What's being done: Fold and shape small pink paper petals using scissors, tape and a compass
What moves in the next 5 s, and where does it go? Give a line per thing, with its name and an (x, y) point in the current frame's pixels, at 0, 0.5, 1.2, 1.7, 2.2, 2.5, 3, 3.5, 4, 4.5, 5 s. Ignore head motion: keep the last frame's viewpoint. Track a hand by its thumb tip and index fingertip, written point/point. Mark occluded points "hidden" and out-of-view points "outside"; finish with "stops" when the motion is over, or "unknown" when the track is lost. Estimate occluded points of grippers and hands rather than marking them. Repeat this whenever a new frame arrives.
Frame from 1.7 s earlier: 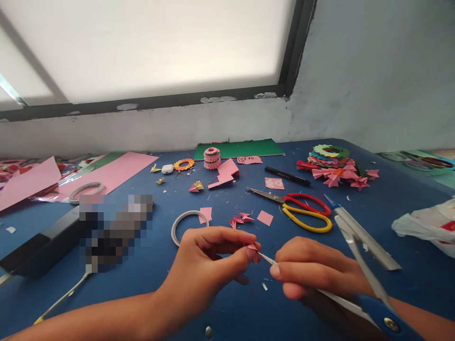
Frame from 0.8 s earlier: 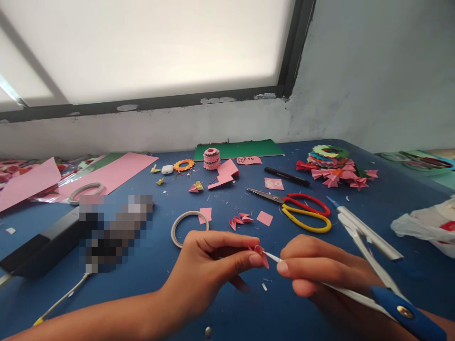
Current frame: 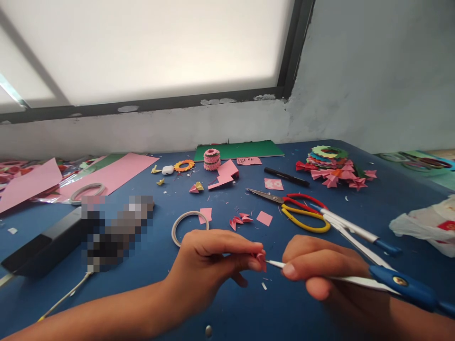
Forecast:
blue and white drawing compass: hidden hidden hidden (380, 282) (374, 277) (371, 275) hidden hidden hidden (308, 235) (248, 226)
folded pink paper petal: (261, 259) (252, 247) (259, 258) (258, 251) (259, 252) (258, 251) (257, 251) (259, 254) (256, 259) (252, 267) (249, 254)
left hand: (258, 260)/(269, 256) (251, 240)/(258, 235) (259, 255)/(267, 247) (252, 253)/(271, 250) (257, 254)/(271, 253) (251, 253)/(268, 252) (257, 251)/(262, 242) (258, 258)/(263, 248) (235, 244)/(259, 245) (251, 267)/(273, 262) (250, 259)/(258, 252)
right hand: (316, 301)/(287, 281) (307, 284)/(281, 268) (313, 308)/(284, 284) (292, 285)/(270, 272) unknown

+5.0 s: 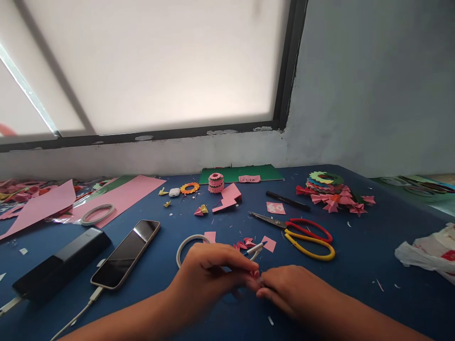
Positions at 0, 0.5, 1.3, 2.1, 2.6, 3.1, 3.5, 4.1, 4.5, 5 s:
blue and white drawing compass: (255, 251) (244, 295) stops
folded pink paper petal: (256, 276) (258, 275) (245, 261) (217, 255) (225, 258) (233, 277) (235, 283) (239, 287) (239, 278) (241, 283)
folded pink paper petal: (242, 246) (242, 246) (242, 246) (242, 246) (239, 251) (241, 285) (239, 284) (241, 288) (241, 278) (243, 284)
left hand: (256, 280)/(263, 273) (258, 281)/(267, 274) (248, 262)/(251, 256) (222, 247)/(223, 246) (225, 259)/(227, 253) (234, 279)/(235, 275) (238, 289)/(240, 282) (239, 292)/(245, 291) (240, 287)/(245, 283) (243, 286)/(245, 280)
right hand: (261, 291)/(266, 297) (262, 277)/(256, 279) (269, 246)/(273, 256) (252, 247)/(248, 245) (248, 249)/(246, 250) (243, 290)/(247, 286) (240, 288)/(241, 286) (238, 289)/(239, 290) (237, 284)/(243, 281) (237, 290)/(243, 275)

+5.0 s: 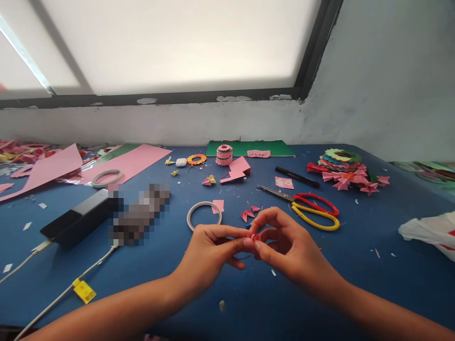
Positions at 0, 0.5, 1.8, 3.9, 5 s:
scissors with red and yellow handles: (300, 205) (300, 205) (298, 204) (309, 232) hidden
folded pink paper petal: (254, 238) (250, 230) (243, 225) (242, 232) (243, 233)
folded pink paper petal: (256, 238) (255, 233) (247, 226) (246, 234) (246, 235)
left hand: (256, 240)/(257, 235) (254, 236)/(255, 227) (247, 233)/(247, 221) (247, 245)/(249, 234) (246, 243)/(248, 235)
right hand: (250, 243)/(256, 231) (256, 242)/(258, 233) (306, 208)/(307, 205) (311, 241)/(316, 227) unknown

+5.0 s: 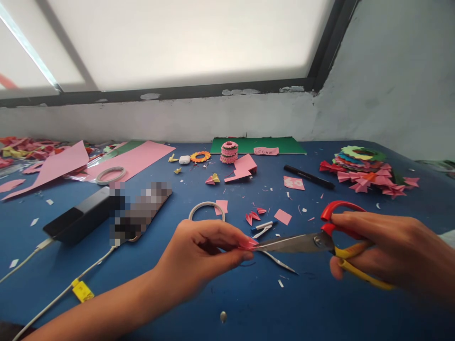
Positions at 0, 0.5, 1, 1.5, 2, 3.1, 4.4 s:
scissors with red and yellow handles: hidden (327, 245) (323, 246) (320, 246) (318, 246) (311, 246) (311, 243)
folded pink paper petal: (247, 243) (248, 245) (246, 245) (244, 243) (243, 241) (239, 237) (238, 231)
folded pink paper petal: (251, 244) (252, 246) (250, 246) (248, 244) (246, 241) (242, 237) (241, 232)
left hand: (251, 256)/(253, 247) (252, 259)/(253, 249) (253, 258)/(251, 249) (250, 256)/(249, 247) (250, 253)/(249, 247) (244, 249)/(248, 242) (242, 242)/(245, 232)

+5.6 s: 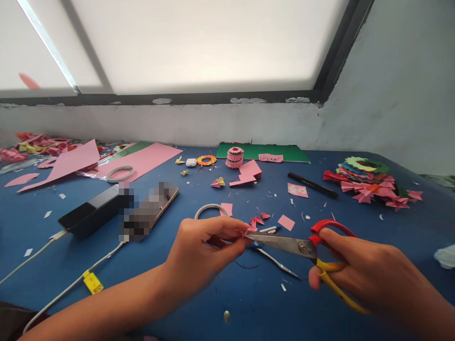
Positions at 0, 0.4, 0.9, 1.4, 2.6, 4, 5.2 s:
scissors with red and yellow handles: (309, 249) (308, 250) (322, 246) (319, 242) (314, 261) (336, 256) (341, 261)
folded pink paper petal: (250, 231) (249, 231) (251, 230) (254, 231) (252, 249) (261, 257) (259, 271)
folded pink paper petal: (252, 231) (251, 231) (254, 231) (256, 232) (255, 250) (263, 257) (261, 271)
left hand: (248, 240)/(252, 231) (249, 239)/(252, 230) (251, 240)/(254, 234) (250, 237)/(260, 235) (250, 252)/(261, 253) (260, 266)/(269, 272) (260, 275)/(265, 276)
right hand: (307, 271)/(312, 240) (305, 270)/(313, 244) (313, 261)/(321, 247) (313, 256)/(320, 240) (308, 261)/(333, 259) (324, 258)/(360, 249) (345, 248)/(366, 256)

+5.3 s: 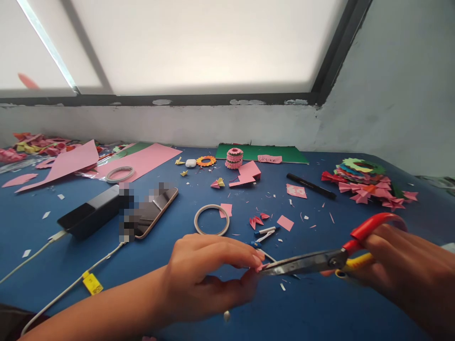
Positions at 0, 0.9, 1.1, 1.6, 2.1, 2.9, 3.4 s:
folded pink paper petal: (259, 268) (263, 273) (261, 273) (262, 270) (263, 272) (270, 280) (267, 278)
folded pink paper petal: (260, 268) (264, 273) (262, 273) (264, 270) (264, 272) (273, 277) (270, 276)
left hand: (260, 270)/(266, 271) (261, 279)/(268, 281) (262, 277)/(267, 278) (263, 278)/(269, 279) (261, 279)/(266, 279) (270, 291)/(271, 291) (264, 283)/(269, 284)
right hand: (340, 248)/(362, 255) (340, 248)/(363, 254) (336, 248)/(357, 252) (342, 240)/(360, 252) (339, 238)/(355, 251) (347, 239)/(358, 248) (341, 239)/(362, 249)

